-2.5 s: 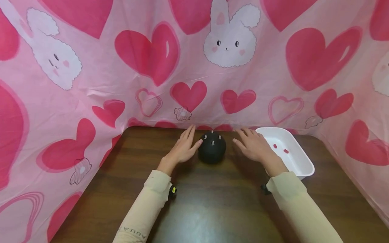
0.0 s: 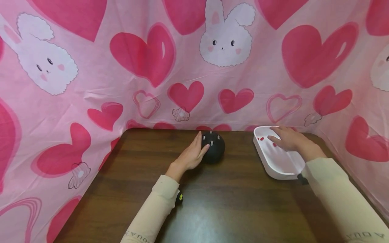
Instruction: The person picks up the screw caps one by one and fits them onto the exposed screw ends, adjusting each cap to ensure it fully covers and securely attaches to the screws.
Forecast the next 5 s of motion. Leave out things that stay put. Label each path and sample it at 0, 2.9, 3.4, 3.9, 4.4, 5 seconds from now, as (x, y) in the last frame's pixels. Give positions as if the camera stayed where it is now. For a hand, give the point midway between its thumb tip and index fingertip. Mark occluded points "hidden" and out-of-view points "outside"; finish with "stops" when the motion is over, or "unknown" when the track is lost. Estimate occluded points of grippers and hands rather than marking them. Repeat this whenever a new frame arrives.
right hand: (270, 133) (277, 146) unknown

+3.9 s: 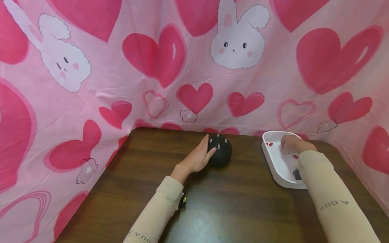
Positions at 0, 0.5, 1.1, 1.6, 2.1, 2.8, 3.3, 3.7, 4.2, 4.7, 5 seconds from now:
small red screw cap: hidden (283, 145) hidden hidden hidden hidden (278, 138) (277, 138) (277, 137) stops

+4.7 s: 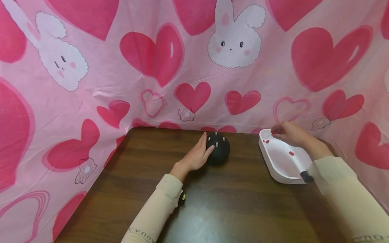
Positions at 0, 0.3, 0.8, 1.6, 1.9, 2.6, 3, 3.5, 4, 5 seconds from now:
small red screw cap: (272, 134) (271, 134) (270, 133) (266, 131) (264, 131) (261, 131) (259, 131) (256, 131) (253, 132) (252, 133)
right hand: (273, 136) (272, 135) (271, 134) (266, 133) (264, 133) (262, 133) (259, 134) (256, 134) (254, 134) (252, 136)

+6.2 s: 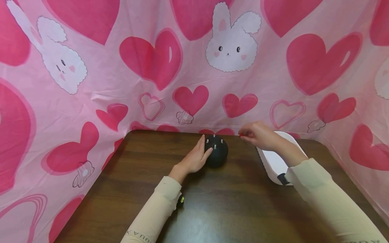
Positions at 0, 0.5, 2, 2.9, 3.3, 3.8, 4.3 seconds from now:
small red screw cap: (241, 136) (238, 137) (230, 135) (226, 135) (224, 135) (222, 135) (220, 136)
right hand: (241, 139) (237, 139) (229, 138) (225, 138) (223, 138) (221, 138) (220, 138)

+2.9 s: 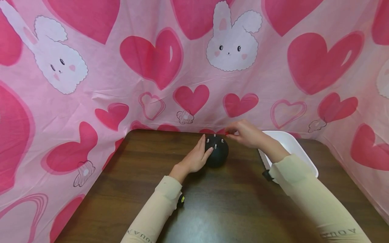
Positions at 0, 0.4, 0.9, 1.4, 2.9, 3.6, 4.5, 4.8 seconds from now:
small red screw cap: (226, 134) (225, 134) (223, 135) (221, 136) (211, 137) (209, 138) stops
right hand: (225, 137) (224, 137) (222, 137) (220, 138) (210, 140) (208, 140) stops

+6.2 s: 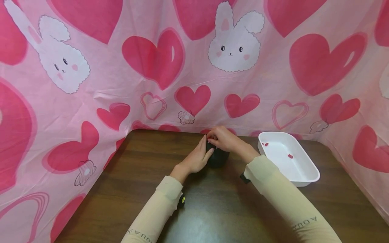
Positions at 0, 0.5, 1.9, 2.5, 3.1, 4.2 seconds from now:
right hand: (206, 141) (207, 142) (212, 140) (222, 139) (237, 139) (260, 139)

